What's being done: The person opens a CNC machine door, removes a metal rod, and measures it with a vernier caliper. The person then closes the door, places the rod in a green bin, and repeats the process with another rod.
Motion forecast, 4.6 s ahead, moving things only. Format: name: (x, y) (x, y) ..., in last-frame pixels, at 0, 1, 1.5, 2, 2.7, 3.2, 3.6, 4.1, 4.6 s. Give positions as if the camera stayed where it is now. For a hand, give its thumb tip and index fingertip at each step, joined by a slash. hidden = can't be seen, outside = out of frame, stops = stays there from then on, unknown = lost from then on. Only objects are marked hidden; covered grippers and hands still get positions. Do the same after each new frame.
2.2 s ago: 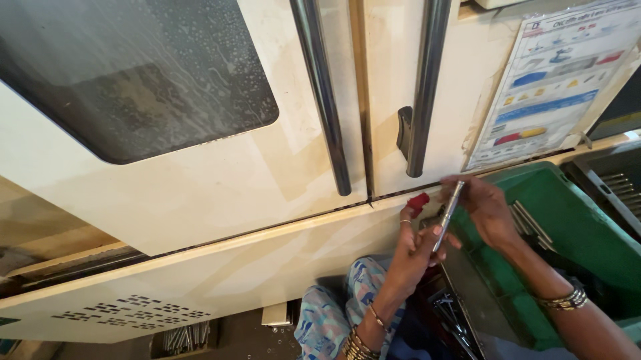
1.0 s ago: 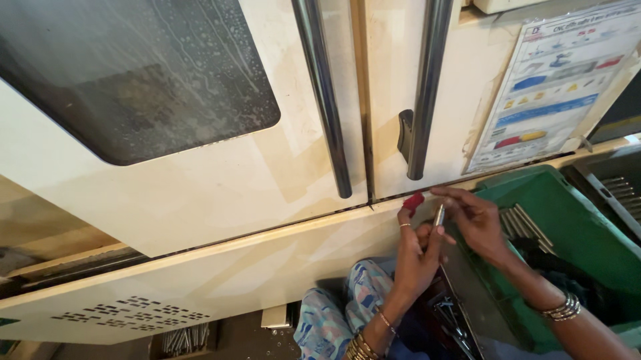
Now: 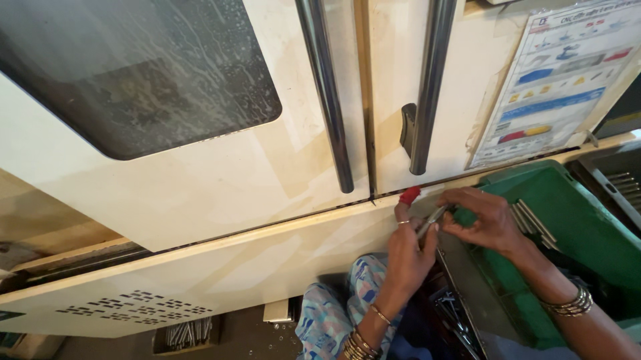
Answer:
shiny metal rod: (431, 221) (436, 220) (434, 221) (434, 223) (417, 220) (428, 218) (434, 215) (432, 217) (424, 212)
left hand: (435, 224)/(412, 200) (434, 228)/(413, 193) (435, 227)/(414, 196) (432, 230)/(413, 195) (417, 227)/(398, 191) (429, 227)/(400, 196) (432, 229)/(396, 195) (436, 220)/(407, 188) (428, 216)/(407, 189)
right hand: (443, 217)/(443, 197) (454, 215)/(445, 198) (450, 220)/(441, 194) (453, 224)/(443, 204) (454, 226)/(446, 197) (448, 208)/(443, 198) (456, 202)/(451, 192) (451, 205)/(439, 191) (444, 214)/(420, 211)

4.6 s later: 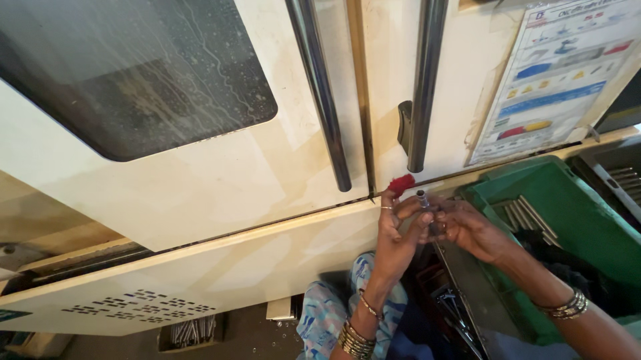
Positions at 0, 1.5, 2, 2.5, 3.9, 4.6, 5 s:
shiny metal rod: (427, 209) (397, 254) (418, 270) (425, 273) (451, 266) (445, 255) (439, 258)
yellow utility knife: hidden outside outside outside hidden hidden (489, 282)
left hand: (430, 213)/(409, 186) (401, 230)/(404, 232) (419, 246)/(435, 263) (429, 252)/(444, 265) (457, 275)/(449, 250) (450, 260)/(443, 249) (455, 264)/(437, 237)
right hand: (446, 210)/(422, 208) outside outside outside (483, 284)/(477, 262) (464, 274)/(467, 258) (473, 270)/(482, 251)

